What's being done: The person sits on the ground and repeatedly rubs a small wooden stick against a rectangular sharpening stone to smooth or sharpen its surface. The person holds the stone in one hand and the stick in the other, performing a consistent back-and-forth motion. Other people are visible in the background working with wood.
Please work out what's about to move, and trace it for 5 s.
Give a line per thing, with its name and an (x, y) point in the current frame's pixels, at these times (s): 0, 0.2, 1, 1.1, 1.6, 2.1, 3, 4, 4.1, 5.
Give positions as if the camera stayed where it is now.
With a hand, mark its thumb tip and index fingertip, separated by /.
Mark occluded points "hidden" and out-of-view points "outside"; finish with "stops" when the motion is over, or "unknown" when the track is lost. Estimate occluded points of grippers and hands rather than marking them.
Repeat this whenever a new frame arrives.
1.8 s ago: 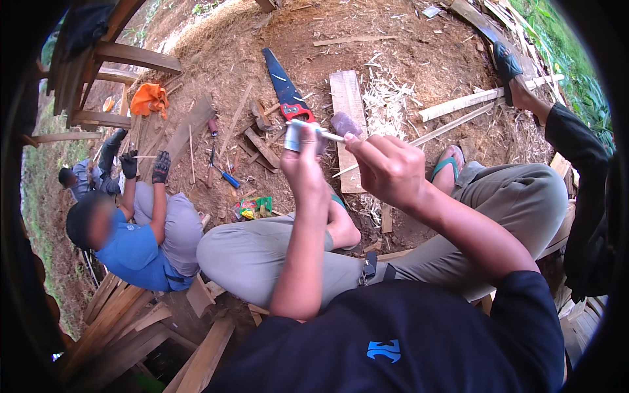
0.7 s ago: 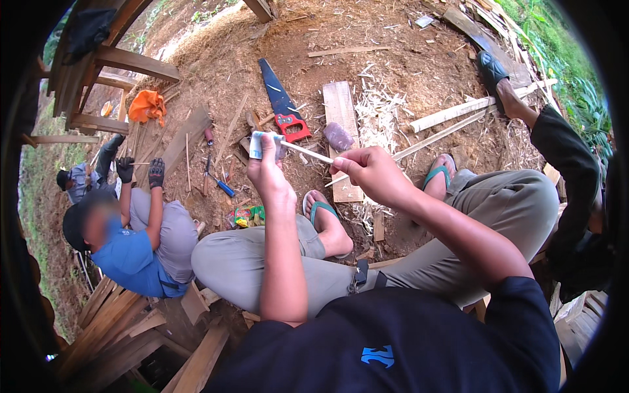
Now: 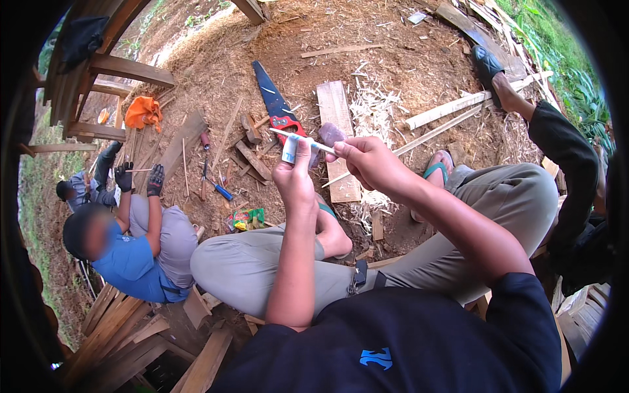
thin wooden stick: (307, 140) (303, 143) (304, 141) (305, 140) (302, 144) (295, 152) (294, 139) (358, 103) (349, 111) (245, 190)
folded piece of sandpaper: (299, 151) (284, 149) (301, 154) (306, 153) (289, 153) (254, 153) (285, 148) (221, 181) (219, 179) (265, 162)
left hand: (301, 140)/(304, 137) (285, 137)/(290, 135) (304, 142)/(306, 140) (312, 144)/(313, 144) (292, 143)/(294, 139) (257, 142)/(262, 140) (286, 136)/(290, 135) (209, 173)/(223, 167) (210, 172)/(223, 166) (260, 155)/(268, 152)
right hand: (338, 151)/(333, 163) (329, 155)/(330, 147) (338, 156)/(339, 155) (338, 158)/(339, 155) (336, 162)/(336, 154) (332, 159)/(331, 173) (344, 159)/(336, 145) (373, 115)/(373, 114) (372, 119)/(373, 119) (344, 185)/(281, 163)

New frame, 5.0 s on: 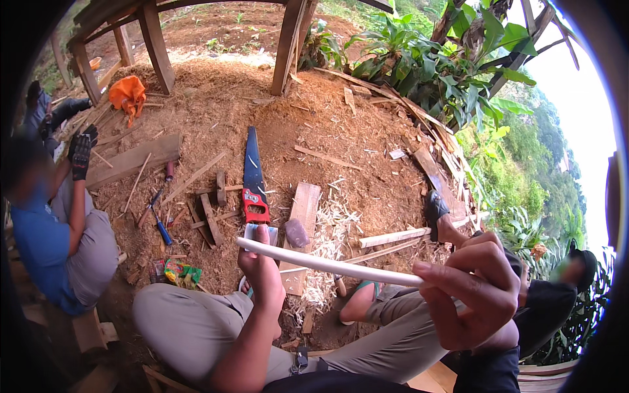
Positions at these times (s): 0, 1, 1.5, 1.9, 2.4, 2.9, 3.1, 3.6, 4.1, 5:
thin wooden stick: (339, 267) (326, 235) (313, 241) (302, 239) (295, 230) (301, 231) (304, 234) (305, 230) (309, 228) (362, 242)
folded piece of sandpaper: (259, 235) (299, 243) (292, 240) (265, 235) (251, 235) (259, 237) (262, 238) (267, 241) (265, 241) (275, 242)
left hand: (261, 227)/(264, 226) (315, 237)/(311, 233) (305, 233)/(303, 228) (278, 223)/(277, 221) (257, 218)/(258, 217) (264, 219)/(267, 217) (268, 221)/(271, 220) (270, 221)/(276, 221) (267, 221)/(272, 220) (273, 229)/(269, 221)
right hand: (425, 278)/(421, 260) (337, 247)/(326, 248) (323, 251)/(324, 258) (372, 238)/(357, 227) (346, 242)/(341, 240) (340, 246)/(342, 228) (337, 248)/(337, 233) (343, 242)/(342, 233) (351, 236)/(354, 228) (376, 220)/(362, 218)

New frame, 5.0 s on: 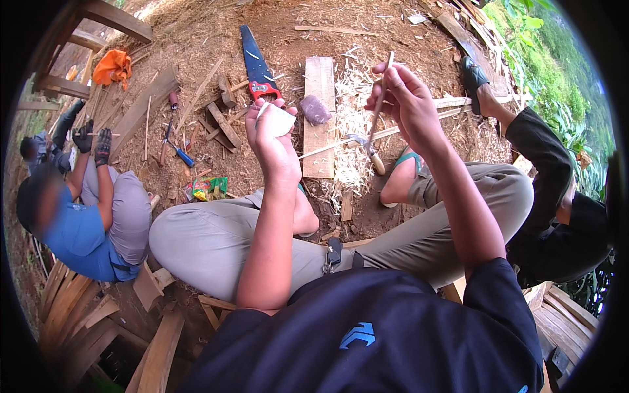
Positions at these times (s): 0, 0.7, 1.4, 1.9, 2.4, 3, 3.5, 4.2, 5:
thin wooden stick: (379, 100) (318, 126) (334, 123) (319, 114) (320, 115) (315, 108) (305, 110) (308, 105) (309, 113)
folded piece of sandpaper: (274, 120) (285, 115) (313, 118) (290, 114) (291, 112) (282, 112) (262, 109) (297, 112) (267, 112)
left hand: (267, 106)/(264, 100) (274, 109)/(289, 104) (324, 110)/(323, 102) (301, 103)/(306, 102) (301, 101)/(307, 101) (291, 99)/(293, 98) (273, 94)/(275, 96) (302, 100)/(303, 99) (275, 97)/(276, 97)
right hand: (391, 71)/(373, 71) (334, 135)/(329, 129) (342, 123)/(347, 113) (345, 125)/(340, 121) (341, 125)/(341, 126) (351, 123)/(349, 119) (344, 122)/(345, 126) stops

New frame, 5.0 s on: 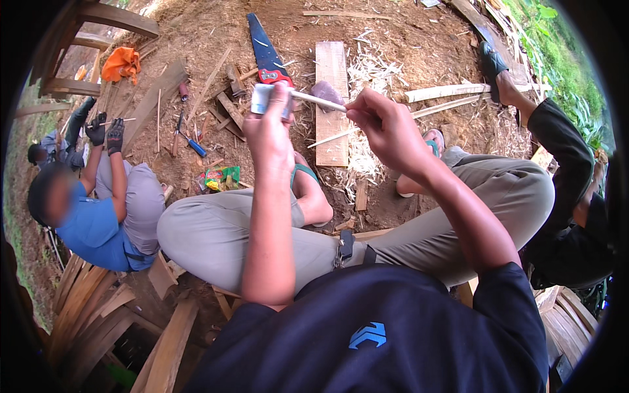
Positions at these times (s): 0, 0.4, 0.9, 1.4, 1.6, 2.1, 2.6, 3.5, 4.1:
folded piece of sandpaper: (270, 101) (289, 101) (298, 106) (264, 98) (271, 97) (295, 104) (269, 99) (282, 100) (290, 103)
left hand: (278, 85)/(280, 84) (289, 85)/(291, 84) (298, 88)/(300, 91) (278, 83)/(280, 83) (281, 84)/(283, 84) (297, 88)/(297, 88) (277, 84)/(279, 85) (287, 86)/(289, 86) (299, 87)/(301, 86)

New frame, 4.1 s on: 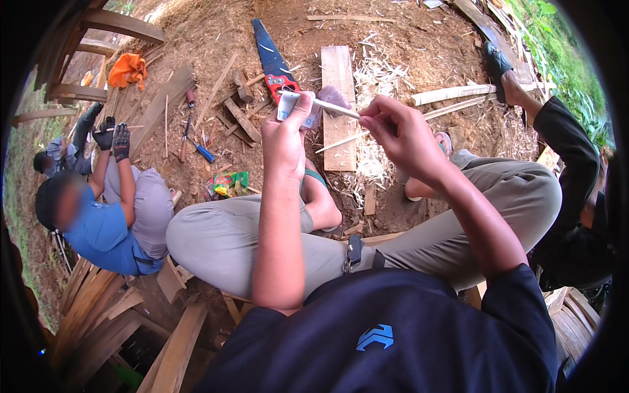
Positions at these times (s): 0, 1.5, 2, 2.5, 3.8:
thin wooden stick: (324, 104) (332, 110) (324, 112) (331, 113) (349, 86)
folded piece of sandpaper: (298, 109) (301, 110) (277, 108) (300, 116) (291, 86)
left hand: (306, 93)/(308, 92) (305, 95)/(309, 95) (284, 90)/(288, 91) (304, 99)/(308, 99) (302, 82)/(309, 92)
right hand: (366, 122)/(369, 121) (367, 120)/(368, 126) (362, 124)/(368, 127) (369, 132)/(367, 128) (382, 105)/(385, 104)

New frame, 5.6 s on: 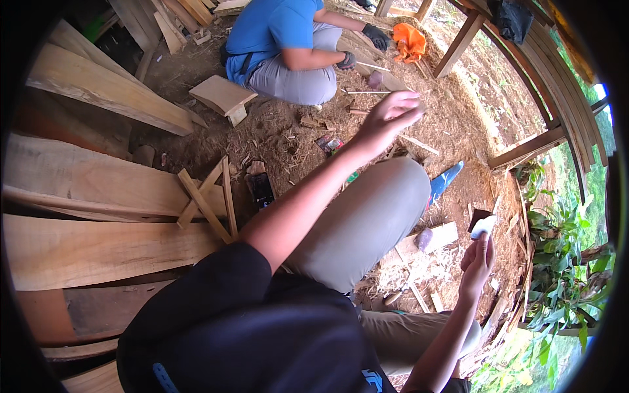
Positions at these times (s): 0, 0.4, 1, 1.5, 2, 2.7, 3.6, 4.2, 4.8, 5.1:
thin wooden stick: (486, 234) (504, 247) (500, 250) (504, 252) (503, 255) (504, 257) (529, 230) (485, 245) (479, 249) (476, 246)
folded piece of sandpaper: (482, 224) (499, 246) (495, 248) (498, 250) (498, 253) (500, 255) (523, 234) (479, 249) (472, 238) (471, 235)
left hand: (422, 114)/(417, 94) (307, 186)/(309, 183) (255, 213)/(252, 191) (258, 212)/(252, 188) (261, 205)/(243, 191) (261, 202)/(240, 191) (521, 147)/(512, 143) (485, 251)/(483, 248) (479, 238)/(477, 238) (477, 235)/(477, 235)
right hand: (486, 234)/(476, 244) (497, 255)/(490, 252) (493, 256)/(486, 256) (497, 258)/(489, 258) (497, 260)/(489, 259) (499, 262)/(491, 259) (524, 249)/(521, 253) (480, 261)/(470, 265) (476, 269)/(479, 267) (474, 267)/(474, 264)

